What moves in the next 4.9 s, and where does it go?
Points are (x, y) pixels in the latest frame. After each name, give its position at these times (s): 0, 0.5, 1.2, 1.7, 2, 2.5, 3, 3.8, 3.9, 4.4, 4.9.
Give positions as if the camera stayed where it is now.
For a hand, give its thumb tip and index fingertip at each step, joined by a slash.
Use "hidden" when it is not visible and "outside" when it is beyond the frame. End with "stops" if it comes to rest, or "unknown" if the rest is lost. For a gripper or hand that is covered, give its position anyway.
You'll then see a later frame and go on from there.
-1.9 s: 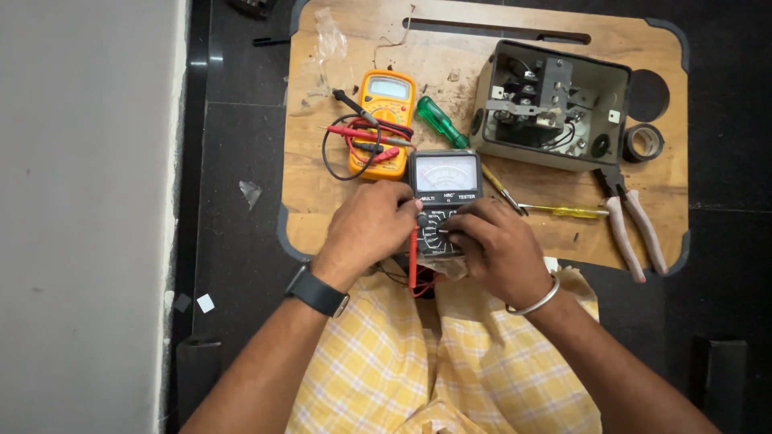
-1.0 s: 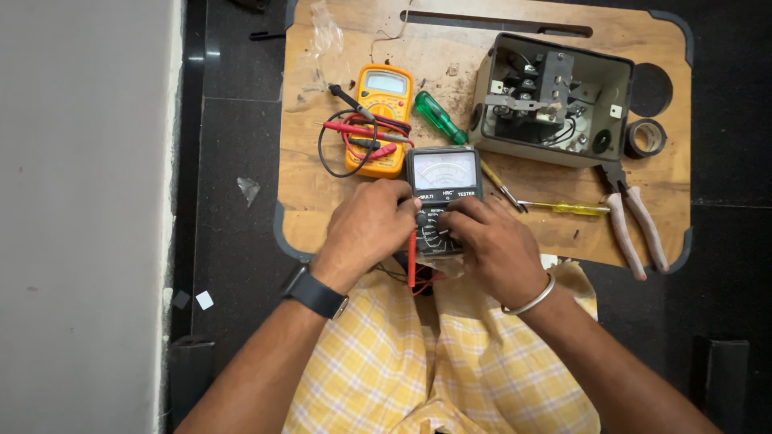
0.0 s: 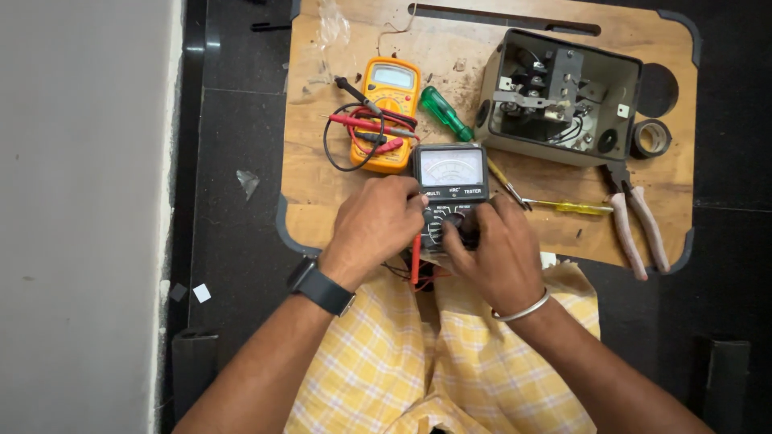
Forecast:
red test probe: (416, 254) (416, 254) (415, 255) (417, 255) (415, 255) (414, 255) (413, 256) (521, 185) (499, 204) (472, 216) (473, 214)
black test probe: hidden hidden hidden hidden hidden hidden hidden (421, 189) (422, 191) (441, 204) (441, 203)
left hand: (423, 198)/(415, 203) (424, 198)/(415, 204) (422, 199)/(415, 202) (423, 197)/(417, 201) (423, 197)/(414, 202) (424, 199)/(414, 202) (425, 200)/(413, 203) (437, 189)/(431, 192) (435, 193)/(431, 197) (443, 205)/(439, 209) (442, 205)/(438, 209)
right hand: (448, 228)/(475, 230) (452, 231)/(465, 217) (454, 235)/(473, 234) (450, 233)/(466, 219) (453, 231)/(459, 219) (454, 234)/(468, 226) (458, 236)/(470, 229) (522, 191)/(505, 191) (498, 210)/(493, 204) (470, 223)/(476, 227) (471, 221)/(478, 223)

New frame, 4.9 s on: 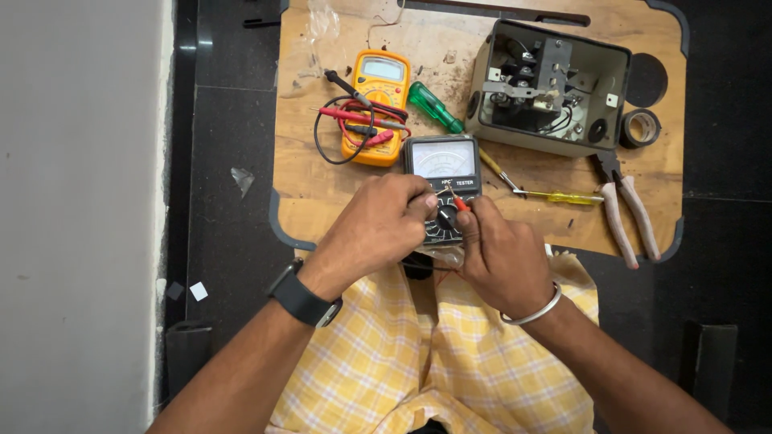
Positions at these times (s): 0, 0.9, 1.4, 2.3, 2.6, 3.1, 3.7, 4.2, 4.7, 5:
red test probe: (462, 207) (336, 142) (336, 149) (380, 171) (382, 174) (388, 168) (352, 153) hidden hidden hidden
green-handled screwdriver: (463, 133) (463, 133) (461, 134) (513, 176) (522, 186) (527, 170) (527, 180) stops
left hand: (431, 198)/(428, 203) (360, 130)/(369, 157) (373, 151)/(372, 163) (385, 190)/(381, 166) (383, 197)/(382, 173) (386, 192)/(376, 179) (373, 168)/(376, 174) (328, 158)/(308, 145) (335, 160)/(289, 103) (369, 157)/(337, 112)
right hand: (460, 214)/(467, 216) (521, 178)/(518, 163) (488, 170)/(496, 166) (528, 187)/(529, 171) (521, 193)/(531, 192) (540, 184)/(536, 168) (504, 226)/(511, 216) (500, 238)/(521, 234) (497, 211)/(506, 209) (493, 201)/(521, 228)

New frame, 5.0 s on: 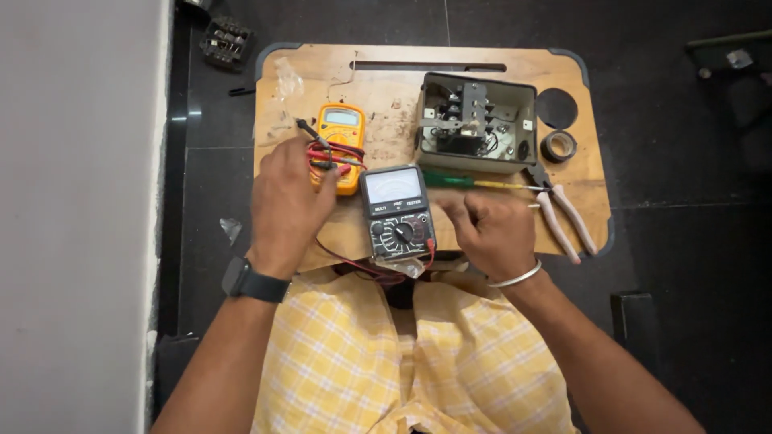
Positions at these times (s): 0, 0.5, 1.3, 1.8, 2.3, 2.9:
left hand: (335, 173)/(306, 139) (354, 178)/(325, 139) (355, 177)/(333, 150) (357, 179)/(335, 154) stops
right hand: (442, 199)/(471, 221) (440, 207)/(457, 184) (434, 212)/(456, 186) stops

